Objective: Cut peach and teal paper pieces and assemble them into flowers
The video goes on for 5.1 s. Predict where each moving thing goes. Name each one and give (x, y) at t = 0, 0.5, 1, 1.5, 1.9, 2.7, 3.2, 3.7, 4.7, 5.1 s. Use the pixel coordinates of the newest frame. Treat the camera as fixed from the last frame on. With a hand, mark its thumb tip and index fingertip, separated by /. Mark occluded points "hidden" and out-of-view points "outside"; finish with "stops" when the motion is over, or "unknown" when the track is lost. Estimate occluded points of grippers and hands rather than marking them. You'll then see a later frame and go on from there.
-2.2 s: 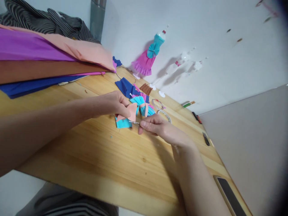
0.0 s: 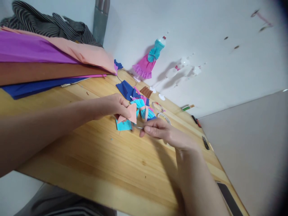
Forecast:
peach flower-shaped paper piece: (130, 114) (132, 107) (132, 108) stops
blue-handled thread snips: (143, 128) (153, 122) (150, 121) stops
left hand: (130, 118)/(124, 121) (140, 116)/(123, 119) (136, 116)/(124, 120) (136, 115)/(124, 120) (135, 115)/(125, 121) (135, 116)/(127, 119) stops
right hand: (142, 129)/(143, 139) (151, 124)/(150, 116) (146, 124)/(148, 116) (147, 123)/(149, 116) (147, 124)/(149, 118) (146, 124)/(150, 120) stops

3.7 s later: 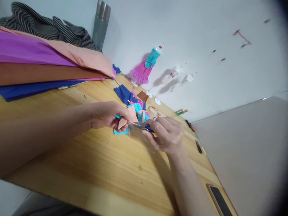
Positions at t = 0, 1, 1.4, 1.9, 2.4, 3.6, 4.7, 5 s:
blue-handled thread snips: (146, 127) (146, 127) (146, 127) (146, 127) (146, 127) (146, 126) (158, 112) (146, 119)
left hand: (132, 122)/(121, 127) (133, 122)/(122, 126) (134, 122)/(121, 127) (134, 123)/(121, 127) (134, 122)/(121, 127) (134, 122)/(121, 127) (132, 121)/(127, 125) (131, 120)/(127, 125)
right hand: (143, 129)/(146, 126) (143, 130)/(147, 126) (142, 129)/(146, 126) (143, 130)/(146, 127) (143, 129)/(147, 127) (142, 128)/(147, 127) (150, 112)/(149, 120) (140, 116)/(140, 121)

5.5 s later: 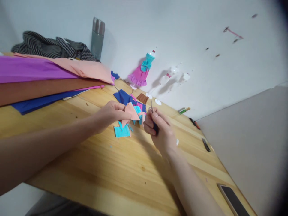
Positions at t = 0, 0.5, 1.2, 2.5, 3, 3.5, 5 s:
peach flower-shaped paper piece: (130, 112) (132, 121) (129, 122) (130, 116) (130, 115) (129, 114) (129, 112)
blue-handled thread snips: (154, 120) (148, 120) (148, 120) (142, 125) (145, 129) (143, 127) (143, 125)
left hand: (131, 118)/(127, 123) (132, 125)/(130, 129) (133, 117)/(131, 128) (132, 121)/(124, 123) (134, 120)/(125, 122) (134, 119)/(124, 121) (128, 116)/(126, 119)
right hand: (152, 112)/(152, 118) (132, 124)/(138, 128) (133, 126)/(140, 129) (142, 125)/(142, 133) (141, 121)/(137, 131) (141, 119)/(136, 130) (143, 118)/(137, 129)

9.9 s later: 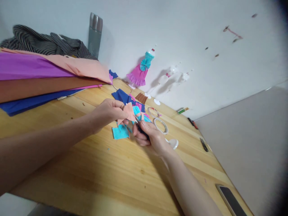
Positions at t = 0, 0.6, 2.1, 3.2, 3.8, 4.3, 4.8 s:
peach flower-shaped paper piece: (128, 112) (128, 115) (130, 125) (131, 125) (133, 121) (132, 121) (130, 121)
blue-handled thread snips: (140, 128) (139, 129) (143, 121) (142, 122) (148, 119) (147, 119) (144, 120)
left hand: (128, 117)/(123, 120) (128, 120)/(123, 123) (129, 129)/(127, 131) (130, 130)/(126, 133) (133, 113)/(131, 124) (133, 119)/(132, 127) (135, 119)/(130, 125)
right hand: (139, 121)/(136, 134) (137, 120)/(132, 133) (130, 128)/(134, 130) (131, 129)/(142, 131) (136, 124)/(142, 128) (134, 124)/(139, 128) (132, 125)/(141, 130)

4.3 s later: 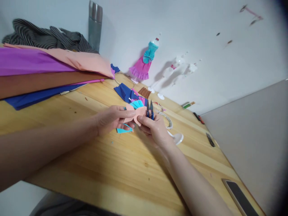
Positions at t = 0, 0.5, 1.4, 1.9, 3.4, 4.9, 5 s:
peach flower-shaped paper piece: (135, 115) (133, 114) (133, 116) (131, 114) (127, 102) stops
blue-handled thread snips: (150, 112) (148, 113) (146, 113) (144, 110) (141, 119) (138, 122) (138, 122)
left hand: (136, 112)/(135, 120) (138, 112)/(133, 118) (136, 122)/(133, 123) (132, 119)/(130, 121) (131, 107)/(127, 109) stops
right hand: (137, 117)/(143, 121) (134, 118)/(145, 123) (132, 118)/(132, 121) (136, 115)/(142, 124) (142, 109)/(131, 118) (138, 113)/(129, 123) (138, 114)/(129, 124)

